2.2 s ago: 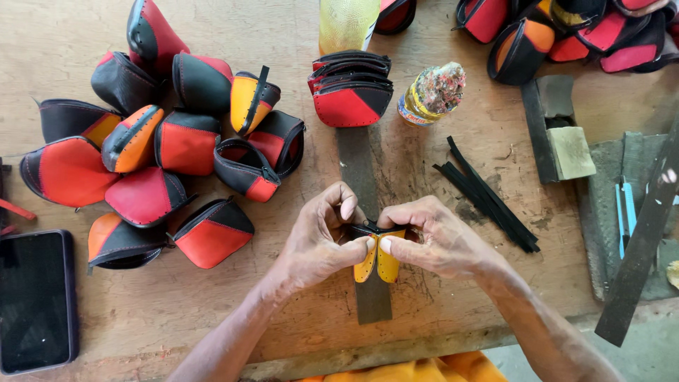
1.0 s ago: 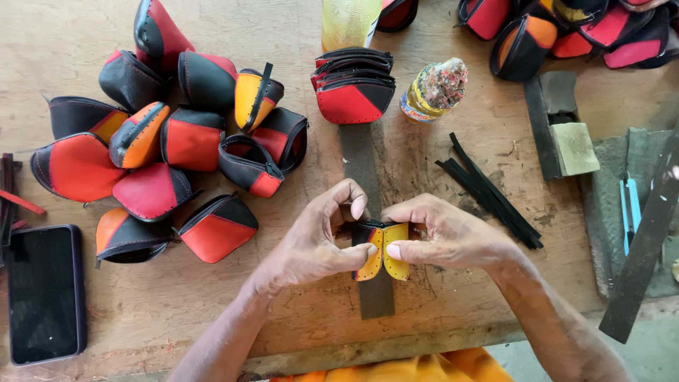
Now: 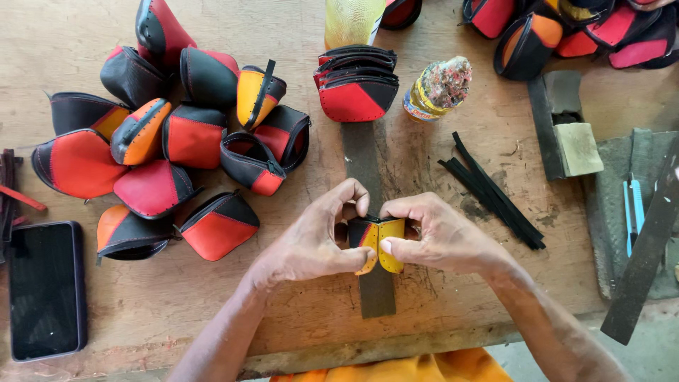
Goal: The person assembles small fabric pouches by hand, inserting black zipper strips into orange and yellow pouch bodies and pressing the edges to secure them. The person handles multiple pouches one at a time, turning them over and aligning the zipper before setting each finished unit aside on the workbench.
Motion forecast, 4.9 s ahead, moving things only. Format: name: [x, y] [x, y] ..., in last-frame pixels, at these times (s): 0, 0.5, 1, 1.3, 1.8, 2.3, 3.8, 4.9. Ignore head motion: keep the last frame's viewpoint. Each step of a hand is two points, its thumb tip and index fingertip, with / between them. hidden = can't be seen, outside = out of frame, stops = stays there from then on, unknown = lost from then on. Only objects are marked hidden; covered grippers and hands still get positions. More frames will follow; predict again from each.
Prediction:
left hand: [368, 256]/[359, 219] [371, 260]/[361, 216] [374, 250]/[356, 208] [375, 265]/[362, 216] [373, 253]/[356, 213] [370, 247]/[353, 212] [382, 255]/[370, 204] [379, 229]/[383, 224]
right hand: [386, 247]/[390, 239] [388, 259]/[391, 240] [383, 249]/[385, 238] [392, 261]/[377, 245] [384, 262]/[369, 246] [381, 260]/[382, 245] [371, 240]/[380, 231] [406, 235]/[400, 232]

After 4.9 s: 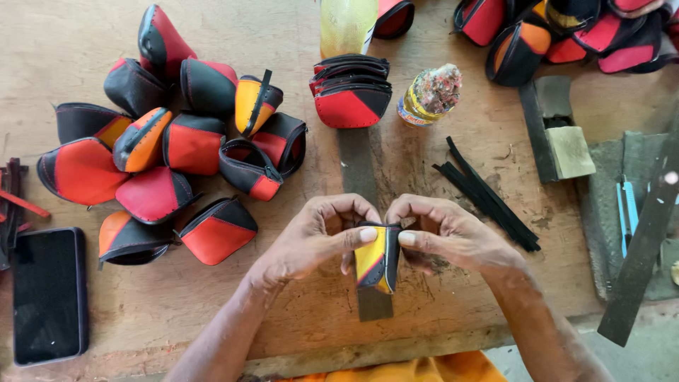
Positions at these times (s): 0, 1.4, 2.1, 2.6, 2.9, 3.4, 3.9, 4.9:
left hand: [376, 233]/[380, 228] [371, 247]/[365, 244] [374, 256]/[374, 231] [375, 266]/[372, 234] [374, 259]/[369, 232] [375, 254]/[363, 229] [374, 271]/[371, 230] [371, 259]/[359, 222]
right hand: [403, 239]/[398, 237] [384, 252]/[397, 247] [389, 256]/[395, 246] [394, 269]/[375, 258] [391, 267]/[373, 255] [388, 259]/[394, 249] [389, 266]/[378, 254] [383, 259]/[390, 249]

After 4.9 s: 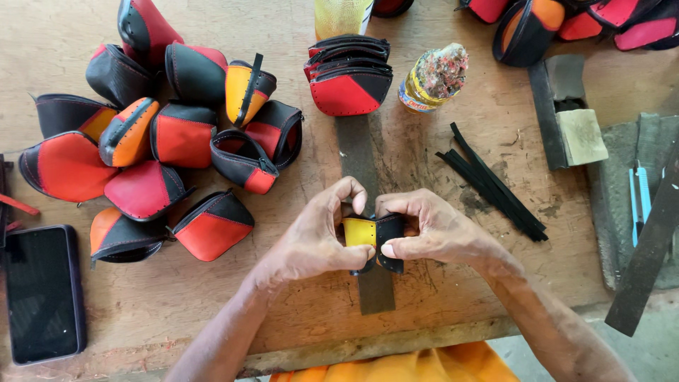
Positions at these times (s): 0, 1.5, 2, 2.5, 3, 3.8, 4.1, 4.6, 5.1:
yellow and black pouch: [373, 241] [373, 203] [369, 196] [366, 197] stops
left hand: [372, 253]/[358, 213] [354, 207]/[354, 190] [364, 212]/[359, 184] [364, 214]/[359, 184] [368, 214]/[358, 185] [367, 217]/[357, 189] [369, 218]/[351, 194] [364, 218]/[342, 192] [366, 218]/[343, 194]
right hand: [384, 252]/[392, 241] [405, 211]/[406, 191] [394, 206]/[401, 187] [395, 207]/[401, 186] [393, 207]/[400, 186] [393, 210]/[399, 185] [385, 213]/[400, 187] [386, 213]/[398, 188] [383, 213]/[395, 189]

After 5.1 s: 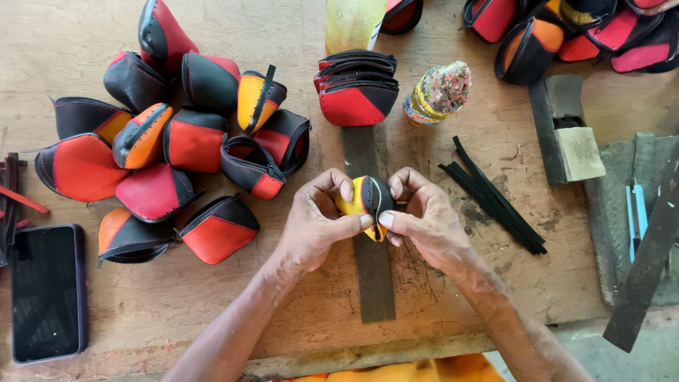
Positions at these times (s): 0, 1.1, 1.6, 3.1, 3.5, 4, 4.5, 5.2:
left hand: [368, 222]/[347, 198] [367, 218]/[346, 201] [363, 218]/[349, 199] [372, 217]/[371, 175] [369, 209]/[375, 168] [369, 209]/[376, 164] [367, 201]/[374, 167] [371, 206]/[377, 175]
right hand: [385, 217]/[396, 195] [375, 219]/[392, 201] [387, 216]/[391, 201] [389, 208]/[390, 204] [388, 204]/[387, 202] [384, 210]/[392, 208] [384, 208]/[395, 208] [384, 210]/[386, 210]

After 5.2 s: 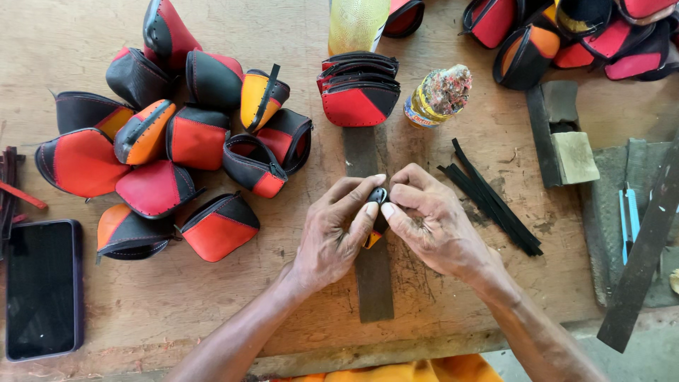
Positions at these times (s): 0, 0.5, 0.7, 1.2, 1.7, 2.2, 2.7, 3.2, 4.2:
yellow and black pouch: [373, 215] [374, 216] [373, 217] [372, 214] [373, 212] [369, 223] [366, 228] [366, 226] [371, 225]
left hand: [373, 207]/[379, 176] [376, 212]/[383, 181] [375, 211]/[386, 182] [376, 222]/[390, 190] [375, 220]/[365, 164] [375, 233]/[369, 200] [375, 240]/[372, 214] [372, 241]/[368, 213] [377, 248]/[372, 224]
right hand: [386, 211]/[388, 211] [392, 208]/[392, 213] [394, 213]/[392, 215] [390, 221]/[398, 220] [393, 224]/[401, 215] [394, 235]/[398, 227] [390, 244]/[401, 236] [388, 239]/[395, 235] [390, 251]/[398, 244]

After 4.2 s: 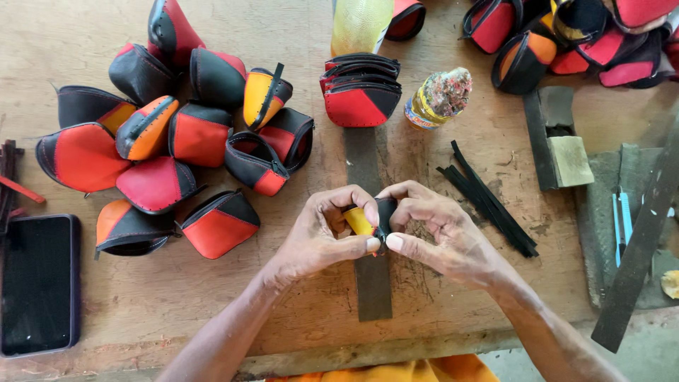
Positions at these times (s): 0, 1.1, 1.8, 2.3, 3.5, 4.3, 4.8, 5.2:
yellow and black pouch: [371, 223] [372, 233] [376, 201] [376, 203] [378, 203] [380, 206] [382, 211] [383, 215]
left hand: [377, 246]/[372, 222] [374, 248]/[374, 215] [364, 200]/[362, 170] [376, 210]/[354, 192] [375, 206]/[383, 170] [378, 213]/[386, 174] [378, 213]/[386, 172] [377, 217]/[387, 178]
right hand: [389, 249]/[397, 242] [387, 249]/[406, 234] [390, 224]/[390, 181] [400, 217]/[410, 184] [394, 209]/[395, 199] [389, 217]/[394, 208] [395, 215]/[394, 211] [393, 220]/[395, 218]

